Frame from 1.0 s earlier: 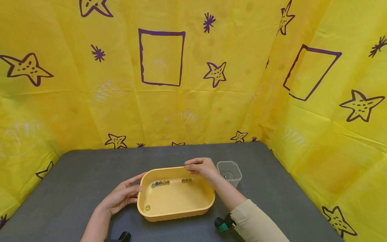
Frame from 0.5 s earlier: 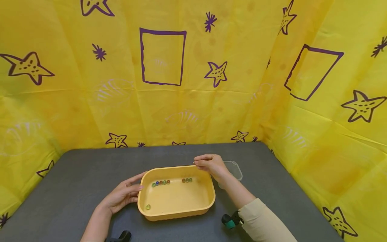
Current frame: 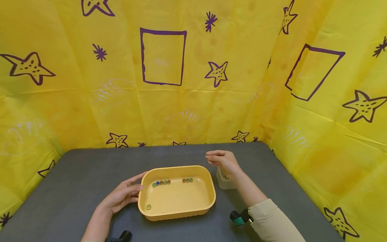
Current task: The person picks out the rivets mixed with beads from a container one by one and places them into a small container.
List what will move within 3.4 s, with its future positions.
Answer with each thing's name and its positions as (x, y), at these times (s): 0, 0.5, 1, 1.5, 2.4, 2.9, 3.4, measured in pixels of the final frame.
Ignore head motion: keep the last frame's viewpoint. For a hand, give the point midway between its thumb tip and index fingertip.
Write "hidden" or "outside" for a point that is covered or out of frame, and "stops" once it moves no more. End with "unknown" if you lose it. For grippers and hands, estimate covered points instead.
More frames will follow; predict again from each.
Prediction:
small metal rivet: (206, 157) (213, 157) (221, 158) (227, 160) (234, 162) (235, 163) hidden
right hand: (205, 156) (212, 156) (220, 158) (227, 159) (234, 162) stops

